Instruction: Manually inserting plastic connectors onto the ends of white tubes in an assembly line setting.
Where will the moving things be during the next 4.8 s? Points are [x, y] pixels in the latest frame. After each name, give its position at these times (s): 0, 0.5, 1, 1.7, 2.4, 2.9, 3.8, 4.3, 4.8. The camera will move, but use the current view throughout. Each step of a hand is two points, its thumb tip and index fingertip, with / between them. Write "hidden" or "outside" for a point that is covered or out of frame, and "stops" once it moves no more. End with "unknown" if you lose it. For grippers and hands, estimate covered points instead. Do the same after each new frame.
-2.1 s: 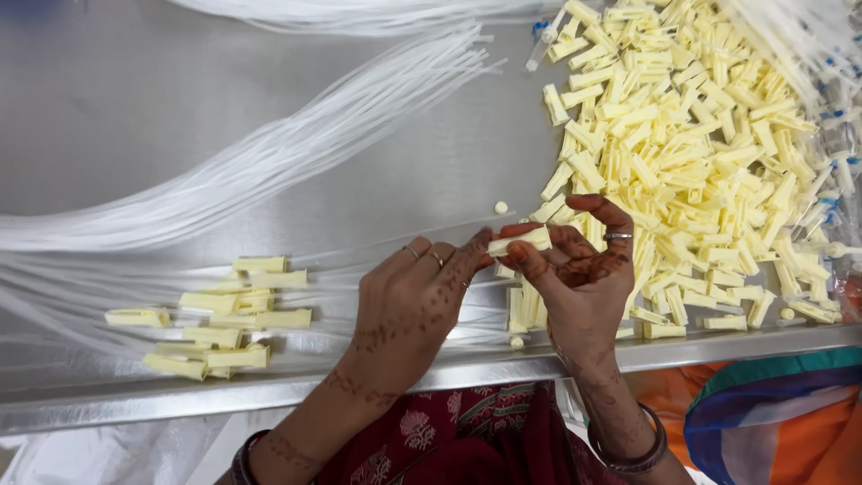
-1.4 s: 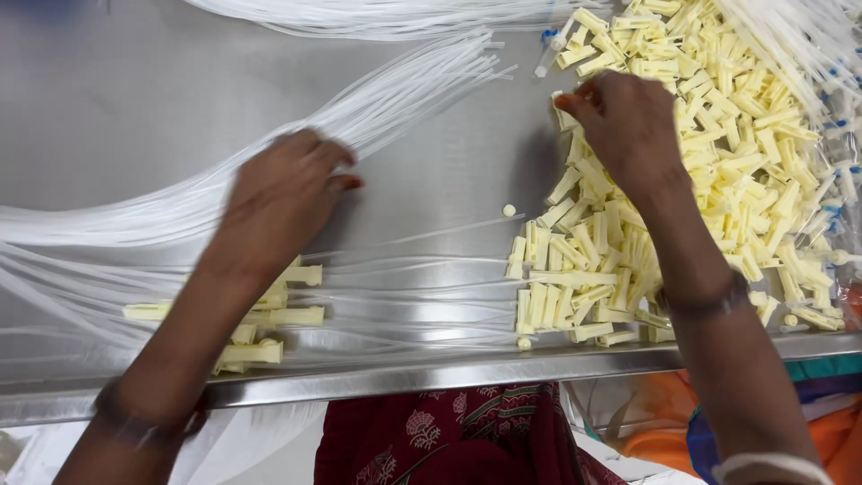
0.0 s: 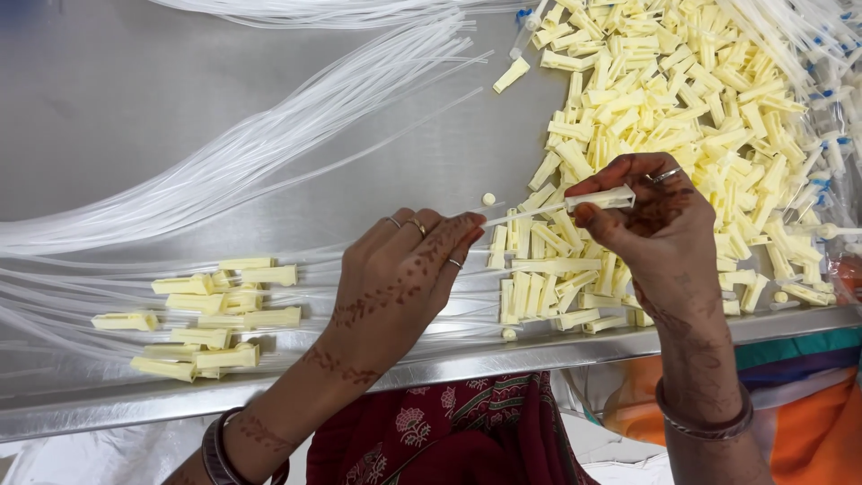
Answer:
yellow plastic connector: [601, 199] [513, 229] [413, 238] [251, 251] [251, 251] [251, 251] [251, 251] hidden hidden
yellow plastic connector: hidden hidden hidden [559, 172] [588, 188] [583, 194] [548, 213] [364, 236] [262, 255]
white tube: [488, 222] [459, 244] [401, 252] hidden hidden hidden hidden hidden hidden
white tube: [364, 150] [364, 150] [364, 150] [477, 181] [501, 224] [497, 215] [480, 230] [413, 250] hidden
left hand: [473, 245]/[474, 221] [472, 256]/[483, 212] [273, 256]/[278, 218] [456, 198]/[464, 183] [484, 241]/[484, 219] [482, 241]/[482, 208] [472, 248]/[476, 213] [337, 246]/[349, 243] [119, 226]/[131, 217]
right hand: [590, 210]/[614, 174] [508, 246]/[535, 199] [585, 128]/[578, 136] [545, 190]/[573, 159] [594, 190]/[616, 168] [581, 200]/[601, 178] [581, 224]/[586, 216] [583, 237]/[582, 233] [303, 269]/[311, 259]

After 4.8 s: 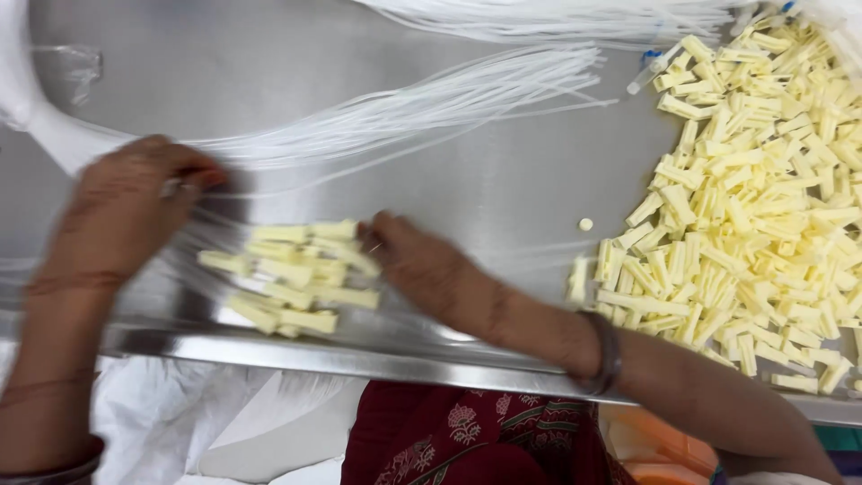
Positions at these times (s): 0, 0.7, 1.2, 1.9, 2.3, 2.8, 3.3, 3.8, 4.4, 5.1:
yellow plastic connector: hidden [676, 155] [668, 236] [612, 251] [566, 262] hidden hidden hidden hidden hidden
yellow plastic connector: hidden hidden hidden hidden hidden hidden [685, 236] [648, 262] [663, 274] [443, 250]
white tube: [418, 144] [467, 158] [563, 250] [537, 253] [528, 270] [472, 263] hidden hidden hidden hidden
white tube: hidden hidden hidden hidden hidden hidden [386, 116] [552, 241] [587, 280] [509, 271]
left hand: [214, 180]/[224, 174] [445, 172]/[440, 163] [548, 263]/[547, 244] [525, 275]/[532, 248] [541, 291]/[549, 236] [375, 175]/[374, 156] [380, 116]/[371, 112] [522, 239]/[549, 227] [583, 292]/[609, 269] [430, 265]/[440, 245]
right hand: [369, 251]/[374, 242] [666, 166]/[677, 144] [663, 249]/[667, 228] [607, 265]/[642, 231] [591, 277]/[597, 262] [658, 215]/[669, 205] [674, 244]/[691, 228] [654, 274]/[668, 254] [666, 282]/[690, 265] [652, 288]/[621, 286]

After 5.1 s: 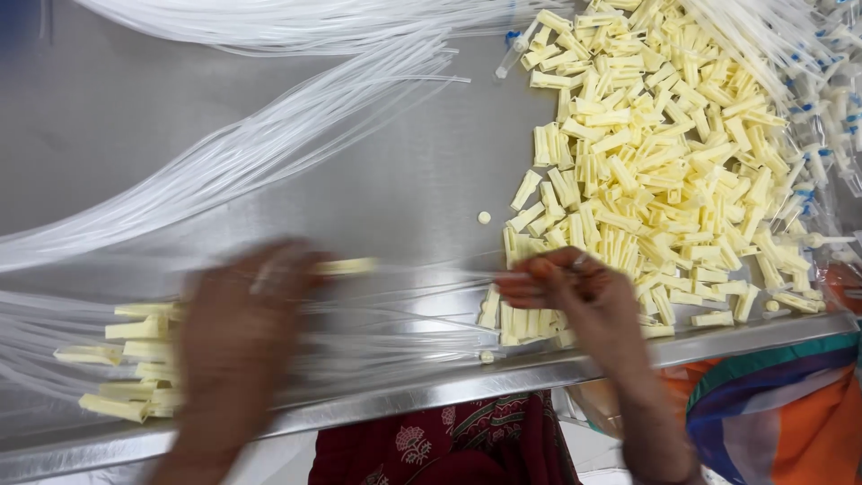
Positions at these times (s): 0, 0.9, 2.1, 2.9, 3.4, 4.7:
yellow plastic connector: [343, 267] [275, 295] [275, 295] hidden hidden hidden
yellow plastic connector: [525, 189] [501, 181] [497, 262] [270, 290] stops
yellow plastic connector: hidden hidden hidden [535, 148] [533, 175] [553, 231]
white tube: [424, 271] [385, 270] hidden hidden hidden hidden
white tube: hidden [302, 147] [449, 278] [391, 265] hidden hidden
white tube: hidden hidden hidden hidden [343, 123] [480, 250]
left hand: [325, 287]/[329, 265] [291, 149]/[278, 145] [453, 294]/[460, 251] [333, 160]/[312, 138] [321, 139]/[308, 126] [459, 269]/[466, 243]
right hand: [553, 259]/[530, 263] [506, 203]/[509, 165] [490, 260]/[526, 246] [545, 144]/[526, 131] [528, 208]/[516, 166] [555, 240]/[568, 213]

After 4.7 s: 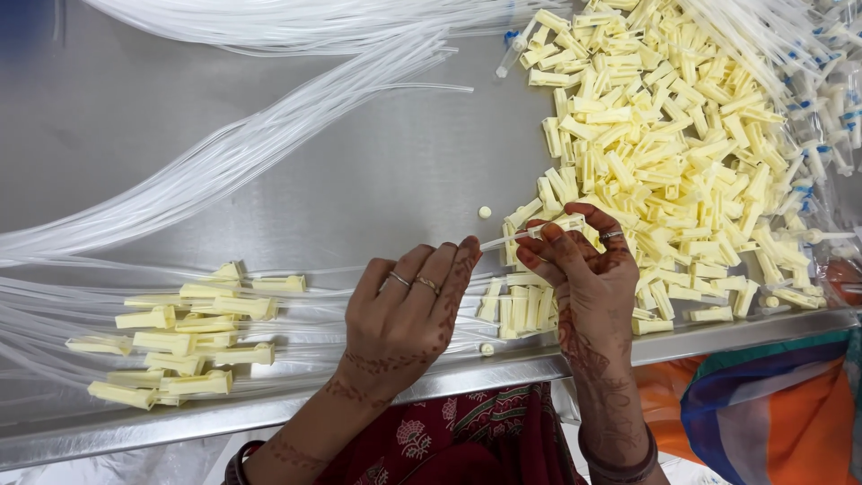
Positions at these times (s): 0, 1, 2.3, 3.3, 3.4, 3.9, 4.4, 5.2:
yellow plastic connector: [558, 226] [282, 284] [282, 284] hidden hidden hidden hidden hidden
yellow plastic connector: hidden hidden [582, 237] [539, 250] [503, 263] [275, 264] stops
yellow plastic connector: hidden hidden [508, 199] [508, 199] [508, 199] [508, 199] [503, 209] [628, 235]
white tube: [485, 245] [402, 264] hidden hidden hidden hidden hidden hidden
white tube: hidden hidden [495, 248] [480, 261] [466, 271] [398, 256] hidden hidden
white tube: hidden hidden hidden hidden hidden hidden [290, 135] [523, 249]
left hand: [463, 262]/[471, 235] [297, 187]/[278, 163] [483, 265]/[482, 250] [461, 285]/[476, 246] [465, 287]/[481, 242] [278, 178]/[270, 172] [284, 150]/[276, 140] [511, 278]/[517, 245]
right hand: [559, 236]/[572, 210] [556, 126]/[567, 118] [591, 243]/[623, 214] [535, 254]/[581, 206] [504, 277]/[546, 225] [523, 180]/[532, 186] [498, 225]/[504, 201] [649, 231]/[670, 225]

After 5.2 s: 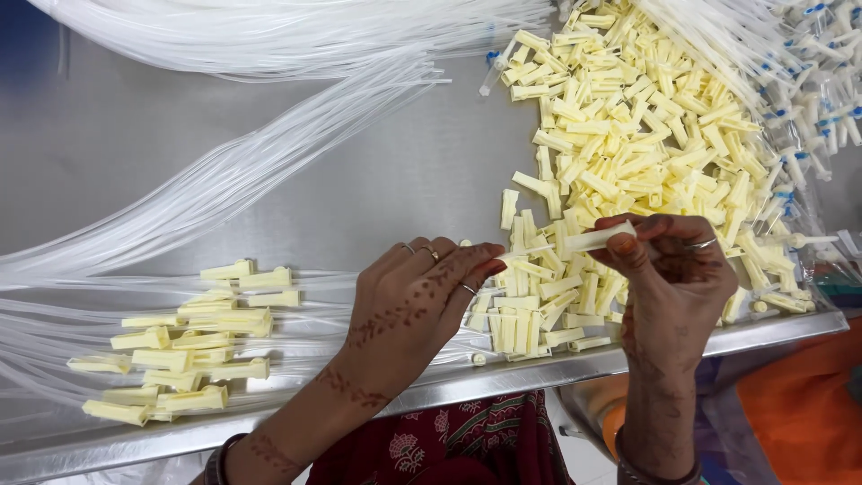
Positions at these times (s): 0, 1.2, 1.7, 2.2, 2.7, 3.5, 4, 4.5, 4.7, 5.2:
yellow plastic connector: [601, 237] [279, 279] hidden hidden hidden hidden hidden hidden hidden hidden
yellow plastic connector: [509, 209] [509, 209] [502, 202] [560, 222] [538, 233] [383, 256] [271, 275] hidden hidden hidden
yellow plastic connector: hidden hidden [515, 164] [515, 164] [515, 164] [515, 164] [513, 162] [557, 214] [570, 229] [508, 255]
white tube: [506, 255] [401, 269] hidden hidden hidden hidden hidden hidden hidden hidden
white tube: hidden hidden [340, 161] [482, 244] [481, 252] [438, 253] [394, 264] hidden hidden hidden
white tube: hidden hidden hidden hidden hidden hidden [296, 156] [445, 213] [488, 243] [467, 263]
left hand: [494, 282]/[499, 250] [241, 228]/[240, 221] [298, 182]/[293, 178] [459, 254]/[465, 247] [469, 274]/[467, 254] [346, 264]/[359, 239] [286, 161]/[277, 155] [420, 228]/[431, 202] [472, 261]/[478, 239] [469, 282]/[470, 240]
right hand: [624, 234]/[643, 228] [557, 216]/[549, 207] [500, 224]/[506, 202] [554, 237]/[574, 210] [531, 232]/[560, 223] [512, 246]/[503, 244] [521, 174]/[514, 151] [554, 230]/[573, 204] [572, 231]/[597, 210] [524, 267]/[537, 250]

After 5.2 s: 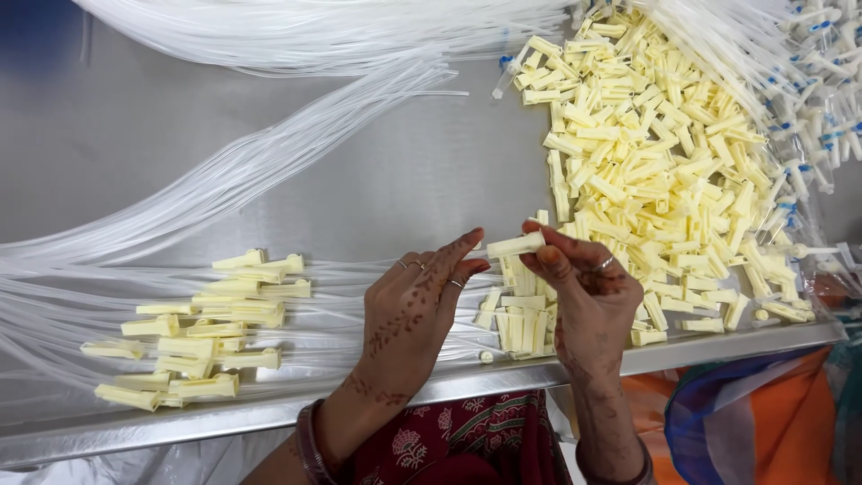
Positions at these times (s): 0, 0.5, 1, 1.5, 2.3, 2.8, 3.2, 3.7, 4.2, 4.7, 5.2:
yellow plastic connector: [516, 245] [491, 276] [272, 272] hidden hidden hidden hidden hidden hidden hidden hidden
yellow plastic connector: hidden hidden [547, 79] [578, 134] [537, 221] [498, 237] [469, 266] [275, 273] hidden hidden hidden
yellow plastic connector: hidden hidden hidden [520, 151] [520, 151] [520, 151] [520, 151] [520, 151] [503, 168] [576, 168] [550, 181]
white tube: [474, 253] [456, 284] [391, 259] hidden hidden hidden hidden hidden hidden hidden hidden
white tube: hidden hidden [301, 153] [355, 172] [494, 232] [454, 247] [429, 272] [394, 231] [394, 231] hidden hidden
white tube: hidden hidden hidden hidden hidden hidden hidden hidden [370, 156] [487, 189] [490, 226]
left hand: [477, 270]/[478, 228] [470, 296]/[479, 252] [303, 171]/[296, 163] [327, 196]/[330, 191] [475, 262]/[479, 229] [472, 261]/[462, 195] [441, 274]/[445, 249] [276, 198]/[276, 185] [327, 181]/[341, 168] [469, 204]/[471, 194] [473, 239]/[481, 220]
right hand: [531, 258]/[544, 241] [524, 271]/[529, 249] [545, 77]/[542, 63] [563, 159]/[572, 127] [538, 226]/[550, 203] [525, 243]/[543, 223] [518, 252]/[512, 245] [523, 166]/[523, 143] [497, 185]/[506, 165] [583, 172]/[614, 136] [555, 186]/[579, 153]

